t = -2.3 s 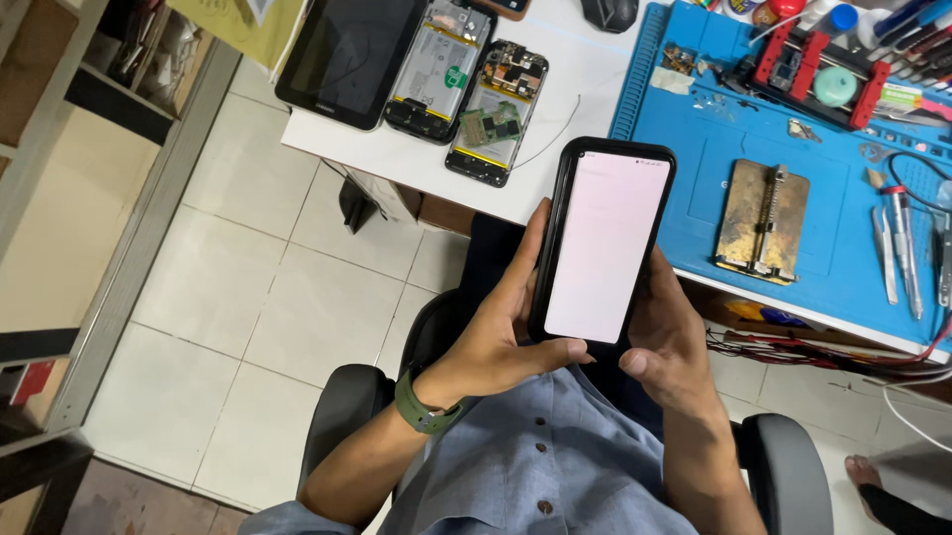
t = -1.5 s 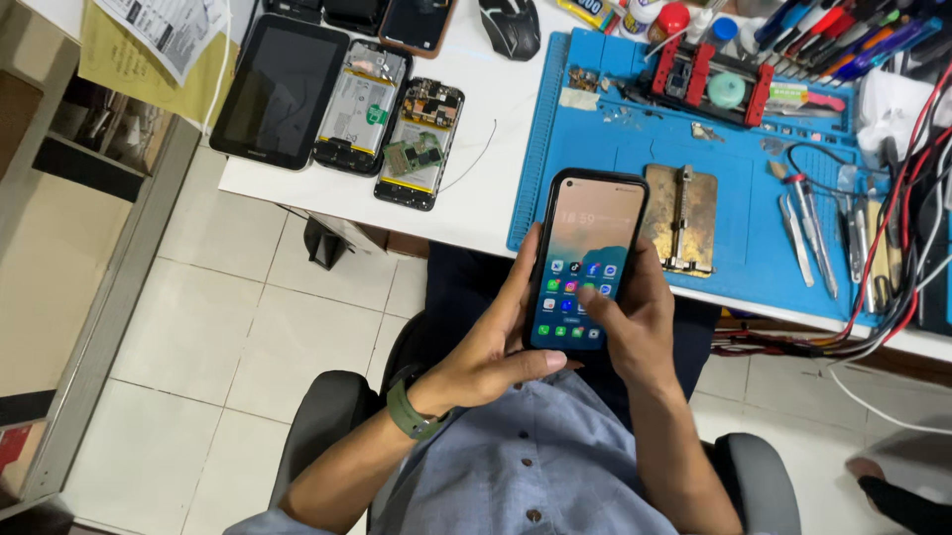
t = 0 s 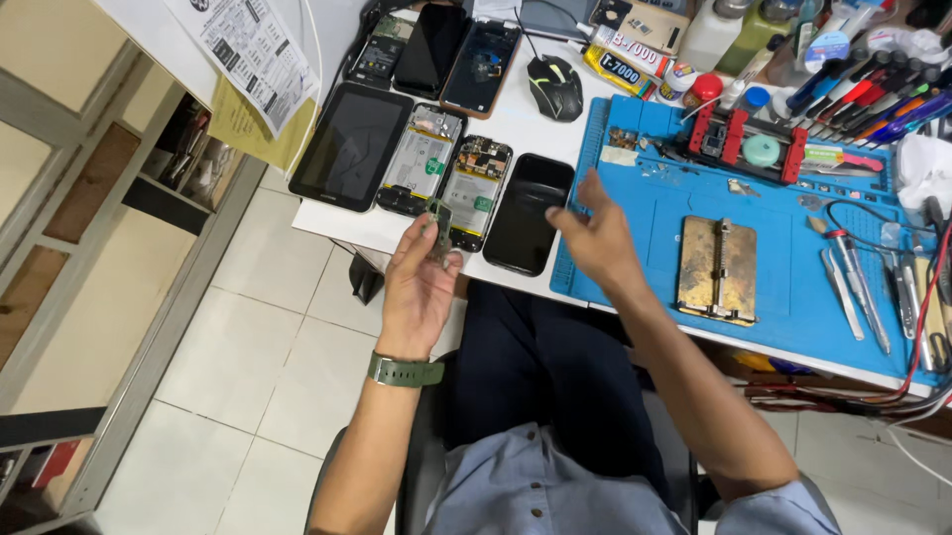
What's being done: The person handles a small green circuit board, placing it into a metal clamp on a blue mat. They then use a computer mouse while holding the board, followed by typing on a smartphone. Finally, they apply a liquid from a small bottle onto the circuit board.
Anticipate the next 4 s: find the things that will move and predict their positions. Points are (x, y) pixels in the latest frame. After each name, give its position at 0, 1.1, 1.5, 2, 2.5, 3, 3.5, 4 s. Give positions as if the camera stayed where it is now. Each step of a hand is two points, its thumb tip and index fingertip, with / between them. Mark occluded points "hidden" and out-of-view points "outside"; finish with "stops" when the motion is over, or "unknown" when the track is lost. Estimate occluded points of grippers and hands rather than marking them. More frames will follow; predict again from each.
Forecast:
small green circuit board: (440, 233) (472, 186) stops
left hand: (435, 230)/(430, 214) (461, 195)/(453, 184) (453, 192)/(453, 183) (459, 187)/(448, 168) stops
right hand: (552, 209)/(590, 170) (526, 92)/(535, 56) (529, 91)/(538, 56) (531, 92)/(538, 56) (530, 94)/(537, 58) (531, 92)/(535, 57) (539, 94)/(545, 59) (532, 92)/(539, 58)

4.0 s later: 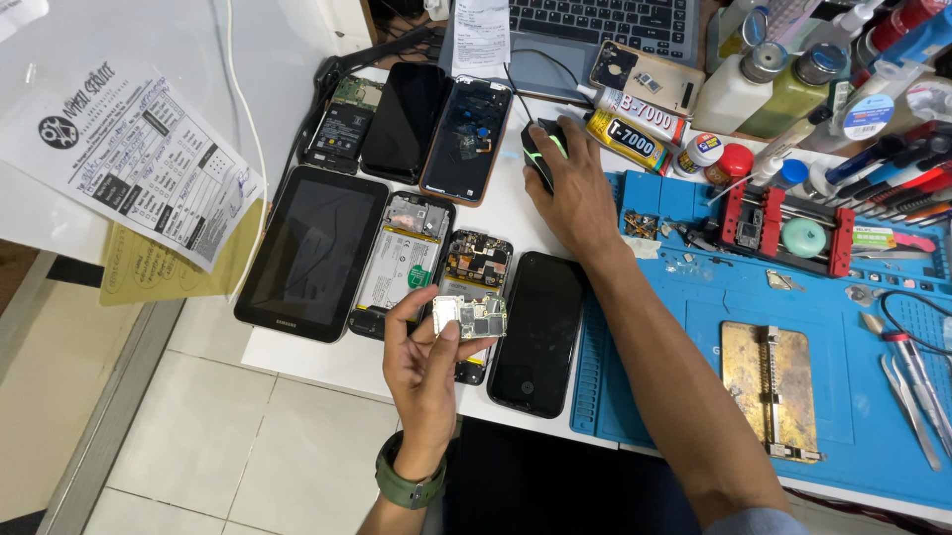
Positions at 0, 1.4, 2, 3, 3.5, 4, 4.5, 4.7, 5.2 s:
small green circuit board: (470, 317) (471, 317) (473, 319) (471, 396) (479, 394) (480, 398) (492, 391) (490, 375) (491, 375)
left hand: (453, 329)/(435, 293) (452, 323)/(442, 290) (459, 336)/(433, 291) (449, 425)/(420, 362) (462, 427)/(432, 364) (469, 433)/(423, 369) (477, 416)/(432, 350) (479, 412)/(431, 344) (484, 409)/(440, 349)

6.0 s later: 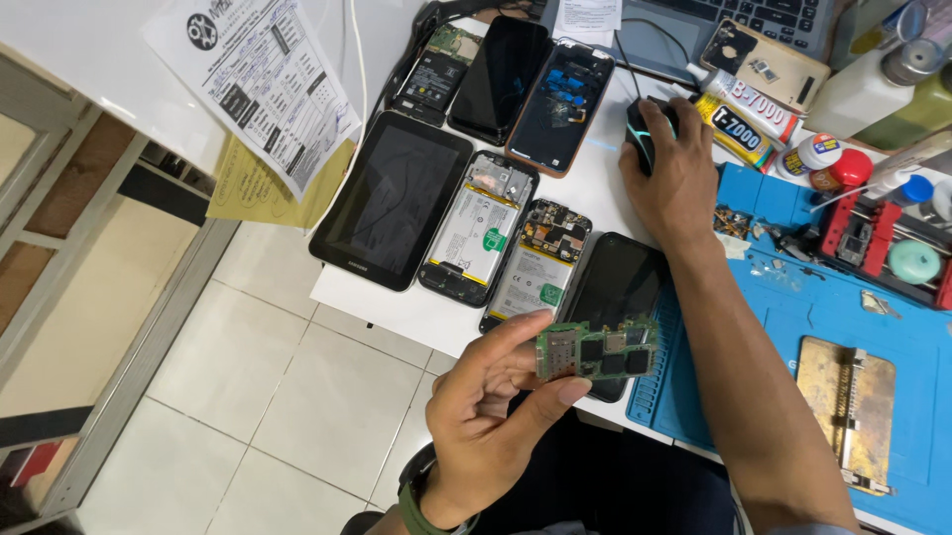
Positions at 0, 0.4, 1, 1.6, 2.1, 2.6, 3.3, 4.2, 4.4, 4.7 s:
small green circuit board: (597, 351) (574, 365) (548, 361) (527, 327) (578, 350) (605, 362) (614, 367) stops
left hand: (579, 389)/(541, 315) (549, 396)/(513, 310) (522, 387)/(485, 304) (495, 356)/(473, 274) (549, 387)/(513, 304) (578, 397)/(544, 317) (586, 401)/(555, 328) stops

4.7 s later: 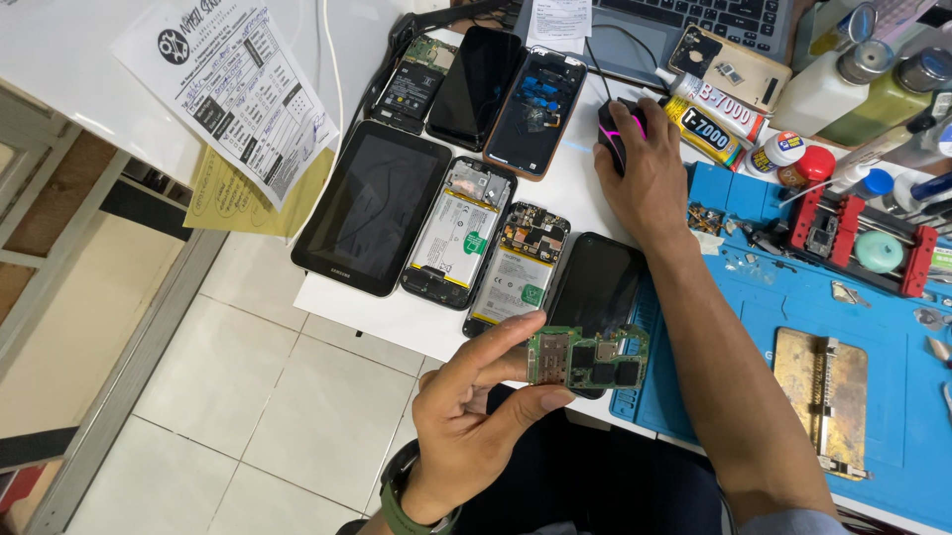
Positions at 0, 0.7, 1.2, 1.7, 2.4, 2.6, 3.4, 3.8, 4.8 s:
left hand: (563, 393)/(530, 318) (564, 391)/(533, 319) (563, 393)/(530, 318) (561, 391)/(526, 320) (563, 390)/(528, 315) (561, 390)/(529, 315) (562, 392)/(527, 315) (563, 393)/(529, 316) (561, 372)/(531, 302)

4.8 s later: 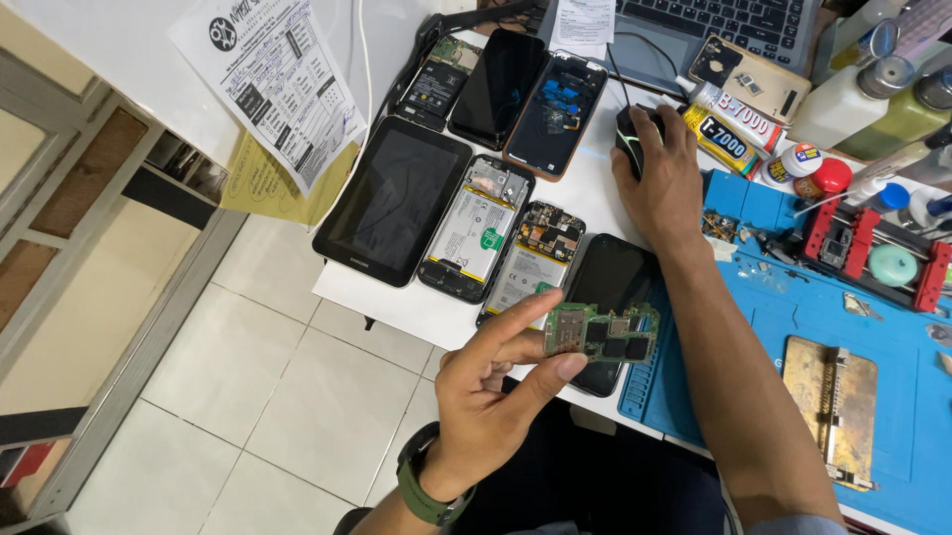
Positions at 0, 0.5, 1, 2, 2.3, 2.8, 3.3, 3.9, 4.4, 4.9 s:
left hand: (578, 363)/(551, 294) (578, 364)/(548, 294) (575, 365)/(546, 297) (576, 368)/(543, 296) (570, 361)/(539, 292) (558, 351)/(540, 285) (564, 357)/(548, 294) (564, 358)/(547, 292) (570, 361)/(547, 293) (560, 362)/(533, 299)

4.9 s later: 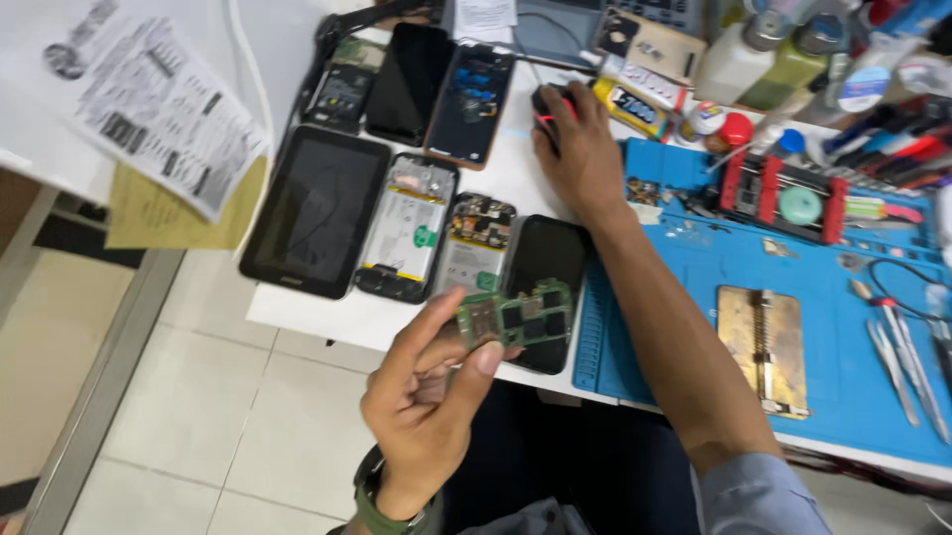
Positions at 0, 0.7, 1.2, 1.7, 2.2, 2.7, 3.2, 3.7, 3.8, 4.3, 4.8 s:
small green circuit board: (515, 317) (523, 321) (529, 322) (526, 323) (447, 371) (473, 494) (471, 516) (475, 532) outside (464, 427) (698, 378)
left hand: (489, 352)/(453, 294) (497, 360)/(463, 302) (502, 362)/(465, 307) (501, 360)/(464, 302) (447, 428)/(356, 391) outside outside outside outside (485, 479)/(382, 484) (678, 419)/(648, 353)
right hand: (536, 133)/(544, 91) (540, 132)/(549, 90) (539, 133)/(549, 91) (539, 132)/(549, 90) (538, 113)/(551, 71) (525, 450)/(498, 367) (512, 461)/(494, 378) (515, 485)/(489, 394) (519, 481)/(496, 390) (514, 423)/(497, 351) (725, 410)/(768, 330)

